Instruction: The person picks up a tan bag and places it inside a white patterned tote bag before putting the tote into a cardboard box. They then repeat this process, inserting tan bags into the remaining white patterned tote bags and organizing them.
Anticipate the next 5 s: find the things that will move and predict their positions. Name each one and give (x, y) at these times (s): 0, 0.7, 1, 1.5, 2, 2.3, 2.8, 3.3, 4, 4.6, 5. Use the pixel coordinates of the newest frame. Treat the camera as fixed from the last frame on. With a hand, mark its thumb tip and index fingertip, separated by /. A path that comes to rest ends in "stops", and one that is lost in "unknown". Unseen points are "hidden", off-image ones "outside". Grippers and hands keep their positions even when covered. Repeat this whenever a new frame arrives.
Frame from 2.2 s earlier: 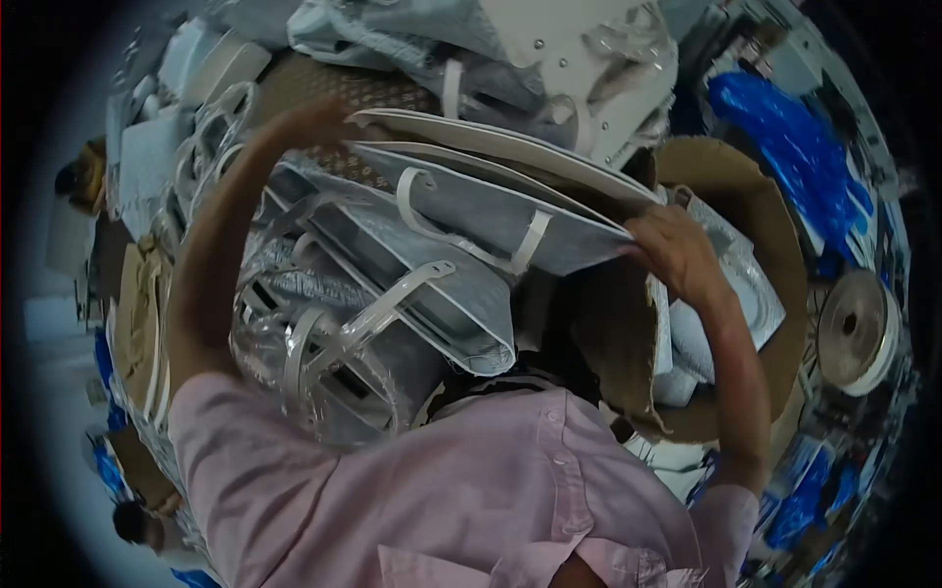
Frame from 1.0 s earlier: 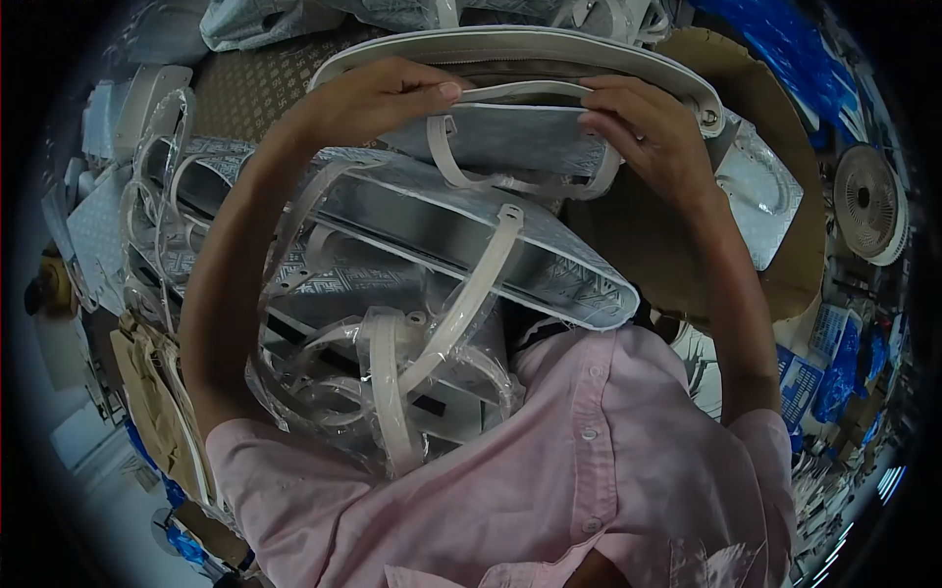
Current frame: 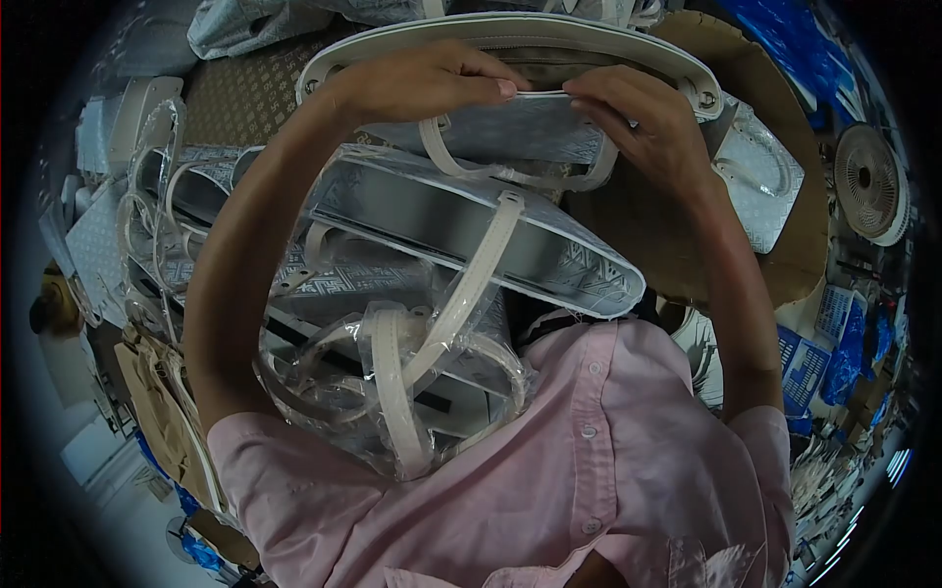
white patterned tote bag with tan lining: (512, 115) (544, 105) (552, 104) (566, 85) (582, 74) (601, 73) (586, 66) (530, 83) (484, 93) (489, 97) (490, 98)
left hand: (516, 97)/(520, 89) (547, 118)/(546, 92) (573, 119)/(567, 100) (662, 132)/(626, 113) (689, 141)/(663, 122) (701, 147)/(676, 130) (696, 142)/(673, 118) (383, 101)/(385, 52) (412, 103)/(443, 72) (460, 105)/(460, 94) (469, 120)/(461, 108)
right hand: (583, 109)/(573, 87) (677, 127)/(669, 101) (676, 128)/(658, 102) (697, 134)/(712, 90) (699, 133)/(709, 103) (714, 137)/(712, 110) (720, 133)/(710, 109) (667, 111)/(662, 76) (505, 112)/(495, 81) (505, 111)/(507, 88) (507, 104)/(514, 87)

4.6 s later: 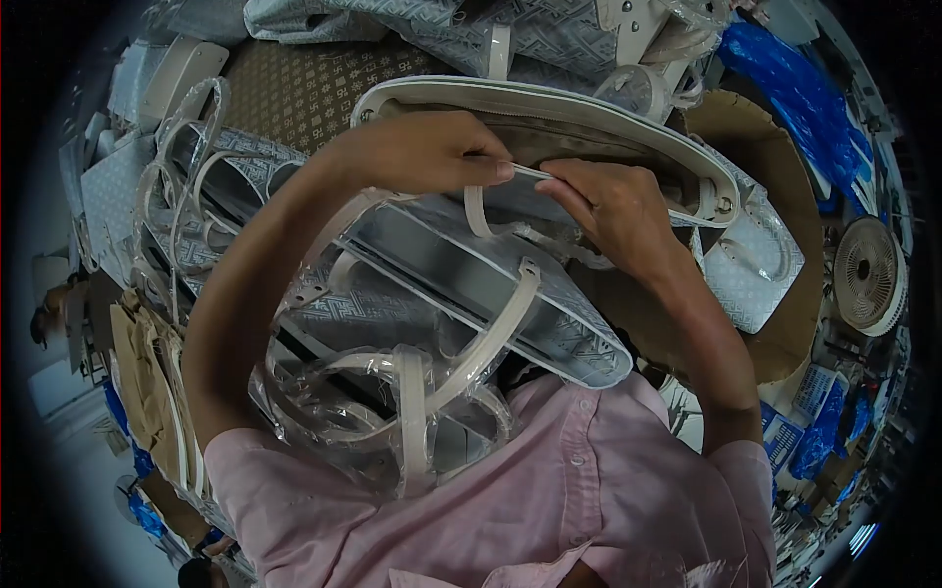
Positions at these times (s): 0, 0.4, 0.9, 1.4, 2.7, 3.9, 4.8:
white patterned tote bag with tan lining: (533, 173) (533, 173) (530, 180) (522, 175) (565, 172) (614, 191) (553, 160)
left hand: (506, 177)/(506, 161) (511, 191)/(503, 173) (503, 181)/(506, 172) (473, 185)/(490, 159) (519, 197)/(550, 174) (590, 198)/(618, 176) (682, 233)/(661, 218)
right hand: (545, 191)/(551, 168) (548, 185)/(557, 167) (547, 187)/(557, 174) (540, 195)/(539, 173) (604, 206)/(585, 177) (696, 227)/(688, 205) (696, 236)/(698, 218)

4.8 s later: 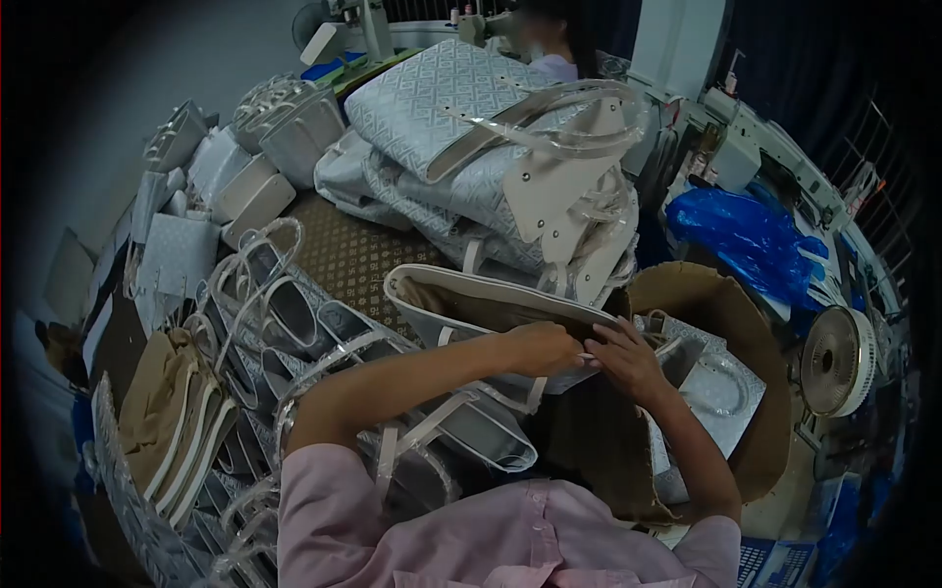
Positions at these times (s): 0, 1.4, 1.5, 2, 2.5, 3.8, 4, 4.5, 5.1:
white patterned tote bag with tan lining: (493, 326) (491, 343) (492, 334) (510, 335) (519, 342) (516, 342) stops
left hand: (578, 366)/(568, 361) (230, 329)/(233, 317) (244, 338)/(249, 327) (441, 269)/(452, 250) (523, 301)/(545, 285) (532, 304)/(561, 292) (505, 298)/(536, 284) (479, 292)/(507, 284) (504, 293)/(515, 286)
right hand: (595, 370)/(591, 355) (570, 359)/(552, 344) (569, 356)/(552, 342) (612, 332)/(616, 312) (609, 327)/(612, 311) (589, 319)/(584, 304) (587, 317)/(579, 302) (589, 317)/(557, 297) (567, 306)/(563, 295)

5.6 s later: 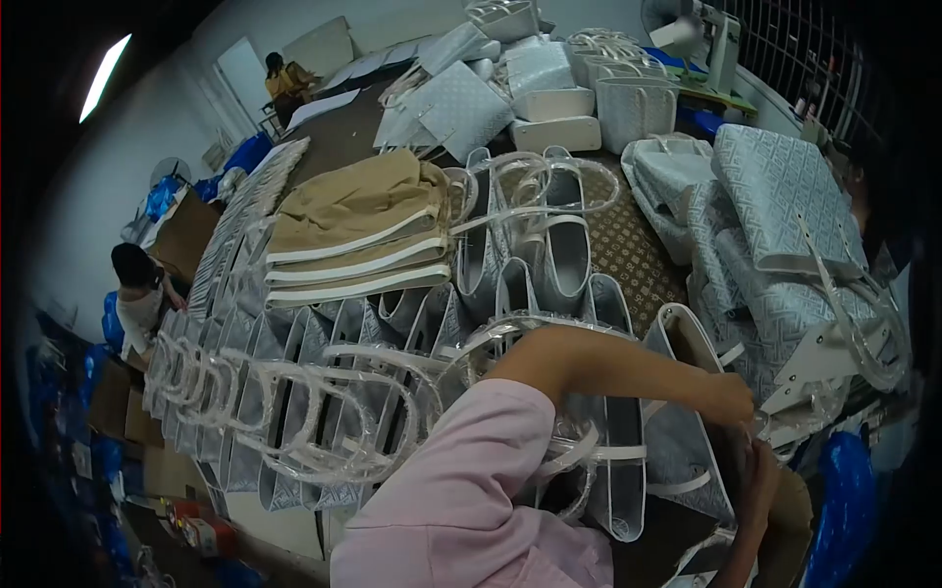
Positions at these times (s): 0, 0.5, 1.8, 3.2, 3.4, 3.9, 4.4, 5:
white patterned tote bag with tan lining: (692, 434) (688, 421) (700, 428) (698, 421) (698, 418) (694, 416) stops
left hand: (733, 430)/(729, 421) (699, 376)/(713, 372) (702, 378)/(721, 374) (711, 328)/(718, 322) (709, 328)/(716, 322) (717, 342)/(722, 337) (712, 347)/(718, 339) (694, 323)/(692, 328)
right hand: (750, 452)/(752, 445) (748, 444)/(752, 415) (731, 381)/(736, 393) (747, 435)/(750, 407) (744, 423)/(745, 389) (736, 391)/(740, 383) (723, 374)/(730, 377) (724, 392)/(730, 388)

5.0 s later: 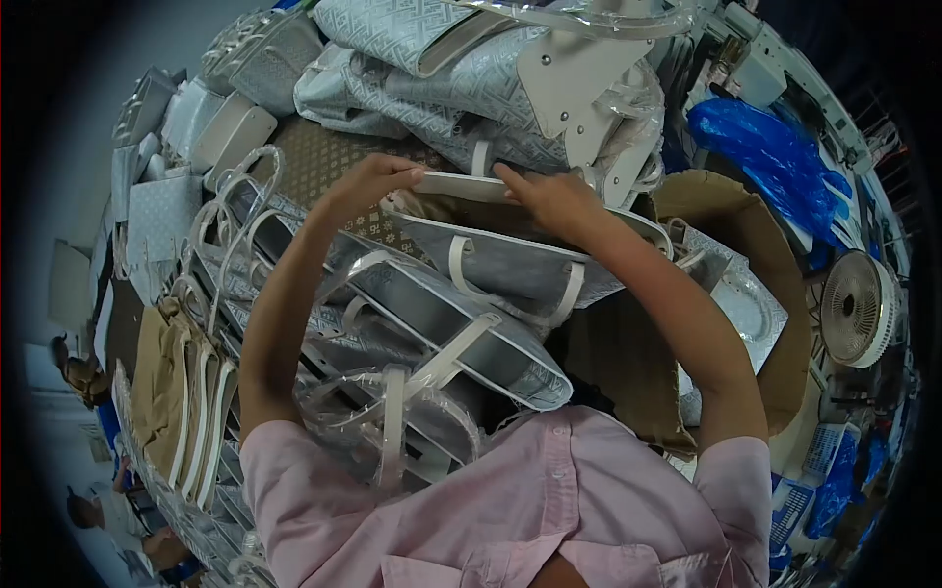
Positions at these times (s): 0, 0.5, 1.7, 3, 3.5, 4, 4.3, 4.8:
white patterned tote bag with tan lining: (508, 247) (535, 214) (502, 246) (878, 244) hidden outside outside (472, 24)
left hand: (421, 177)/(429, 180) (412, 167)/(420, 169) (445, 194)/(435, 196) unknown
right hand: (508, 197)/(513, 187) (497, 183)/(510, 190) (634, 248)/(635, 239) (878, 345)/(878, 316) unknown

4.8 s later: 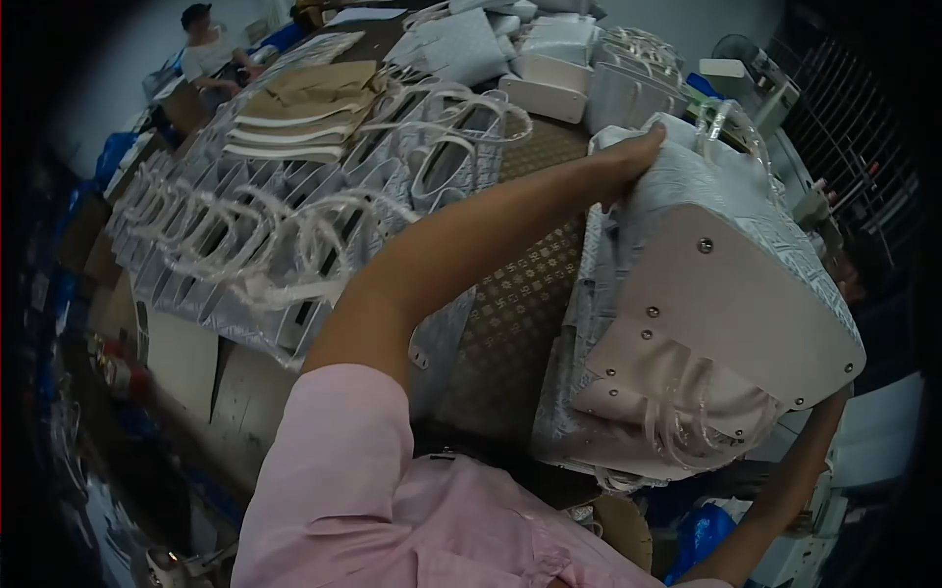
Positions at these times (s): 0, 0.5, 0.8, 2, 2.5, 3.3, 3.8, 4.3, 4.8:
white patterned tote bag with tan lining: (721, 265) (752, 248) (747, 250) (750, 239) stops
tan fabric bag with white trim: (309, 88) (309, 88) (309, 88) (294, 91) (311, 58) (332, 267) (296, 340) (238, 213) (211, 268)
left hand: (660, 126)/(659, 159) (677, 139)/(656, 156) (597, 247)/(587, 232) (291, 163)/(291, 132) (292, 162)/(291, 134) (269, 132)/(296, 131) (184, 298)/(294, 235) (172, 210)/(190, 211) (225, 338)/(233, 296)
right hand: (847, 322)/(829, 308) (848, 328)/(834, 320) (857, 369)/(859, 337) (295, 129)/(301, 107) (317, 22)/(326, 14) (314, 182)/(368, 148) (208, 333)/(215, 234) (347, 338)/(357, 303) (510, 370)/(471, 347)

